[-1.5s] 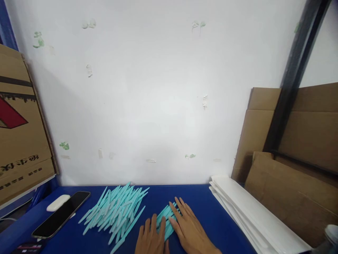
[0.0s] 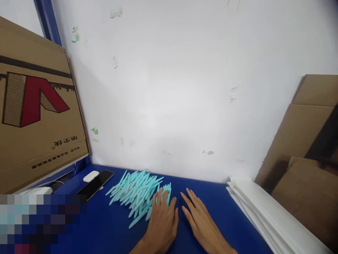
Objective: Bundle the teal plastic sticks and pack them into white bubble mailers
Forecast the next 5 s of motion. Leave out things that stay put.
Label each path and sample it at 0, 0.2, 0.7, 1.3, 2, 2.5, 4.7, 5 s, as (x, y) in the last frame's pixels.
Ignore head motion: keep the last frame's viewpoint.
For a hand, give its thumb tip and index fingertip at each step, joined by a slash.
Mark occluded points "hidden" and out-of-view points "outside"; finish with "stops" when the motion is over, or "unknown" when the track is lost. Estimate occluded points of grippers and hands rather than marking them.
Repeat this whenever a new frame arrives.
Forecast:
large pile of teal plastic sticks: (136, 191) (136, 191) (142, 193) (148, 197) (157, 205) (162, 204) stops
small pile of teal plastic sticks: (165, 193) (158, 195) (158, 195) (152, 189) hidden hidden hidden hidden
left hand: (174, 209)/(176, 199) (170, 200)/(175, 190) (135, 176)/(130, 170) (140, 186)/(138, 178) (143, 183)/(148, 181) (138, 179)/(137, 199) (137, 182)/(137, 171) (132, 190)/(138, 189)
right hand: (184, 210)/(182, 193) (182, 212)/(180, 195) (174, 212)/(177, 194) (157, 210)/(162, 190) (172, 211)/(170, 195) (189, 196)/(183, 196) unknown

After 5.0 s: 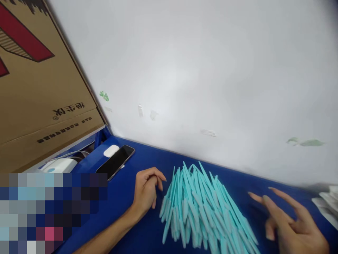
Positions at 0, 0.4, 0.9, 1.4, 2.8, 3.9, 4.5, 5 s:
left hand: (157, 179)/(165, 179) (160, 185)/(161, 195) (158, 170)/(160, 155) (156, 178)/(161, 161) (156, 188)/(162, 185) (154, 184)/(157, 184) (152, 183)/(157, 184) (152, 184)/(159, 186)
right hand: (263, 203)/(270, 191) (264, 208)/(267, 198) (274, 232)/(277, 236) (267, 205)/(276, 201) (283, 235)/(283, 219) (293, 232)/(284, 217) (297, 238)/(287, 225) (293, 238)/(282, 228)

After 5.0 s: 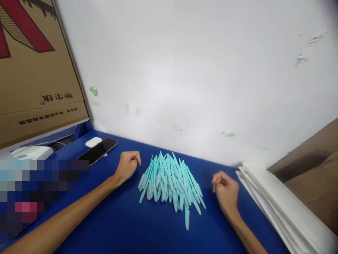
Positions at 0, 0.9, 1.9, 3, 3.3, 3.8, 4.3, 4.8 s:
a few teal plastic sticks: hidden hidden hidden (168, 172) (174, 200) (180, 190) (185, 190) (208, 168)
left hand: (133, 164)/(139, 166) (153, 166)/(145, 173) (149, 165)/(142, 171) (166, 175)/(162, 177) (176, 202)/(170, 207) (174, 193)/(175, 189) (178, 195)/(181, 187) (165, 176)/(168, 169)
right hand: (219, 188)/(214, 183) (212, 186)/(205, 185) (205, 184)/(197, 187) (207, 190)/(199, 176) (182, 206)/(179, 198) (193, 193)/(193, 195) (197, 189)/(196, 190) (224, 173)/(220, 178)

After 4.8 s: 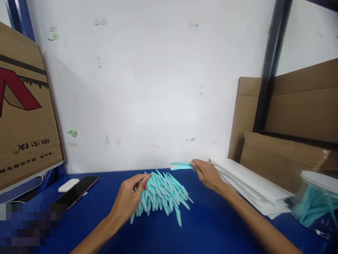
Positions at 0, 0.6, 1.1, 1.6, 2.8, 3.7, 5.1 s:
a few teal plastic sticks: (183, 166) (168, 177) (168, 178) (165, 182) (149, 176) (122, 196) (119, 204)
left hand: (148, 177)/(152, 176) (155, 181)/(158, 179) (156, 181)/(159, 179) (159, 184)/(157, 176) (137, 168)/(139, 172) (129, 170)/(132, 172) (128, 176)/(123, 184)
right hand: (193, 164)/(193, 171) (182, 173)/(181, 180) (182, 174)/(181, 180) (178, 178)/(178, 184) (191, 164)/(189, 166) unknown

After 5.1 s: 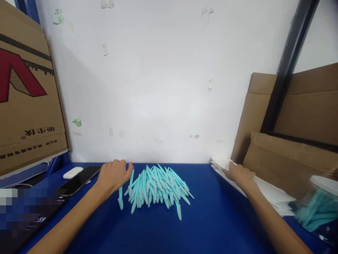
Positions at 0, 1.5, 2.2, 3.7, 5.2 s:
handful of teal plastic sticks: hidden (125, 197) (122, 172) (155, 176) (161, 203)
left hand: (131, 167)/(125, 175) (132, 186)/(130, 189) (128, 164)/(126, 167) (166, 179)/(160, 188) (166, 197)/(179, 204)
right hand: (225, 168)/(231, 167) (224, 171)/(230, 168) (224, 171)/(229, 168) (157, 173)/(138, 185) (173, 174)/(170, 185)

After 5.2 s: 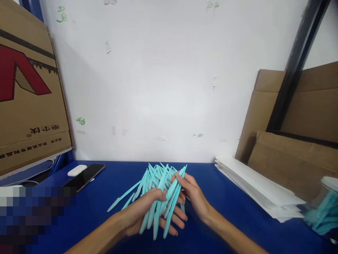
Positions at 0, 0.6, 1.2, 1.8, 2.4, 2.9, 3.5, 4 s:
handful of teal plastic sticks: (165, 202) (166, 202) (168, 188) (159, 192) (160, 197) (160, 199) (162, 193) (163, 192)
left hand: (170, 196)/(183, 204) (173, 197)/(181, 203) (178, 201)/(171, 203) (173, 189)/(171, 201) (166, 198)/(170, 214) (164, 199)/(172, 216) (163, 209)/(154, 210) (163, 211)/(155, 211)
right hand: (177, 173)/(174, 184) (176, 173)/(172, 183) (179, 172)/(175, 167) (172, 179)/(167, 182) (171, 179)/(170, 191) (170, 183)/(170, 193) (169, 182)/(171, 196) (168, 182)/(172, 197)

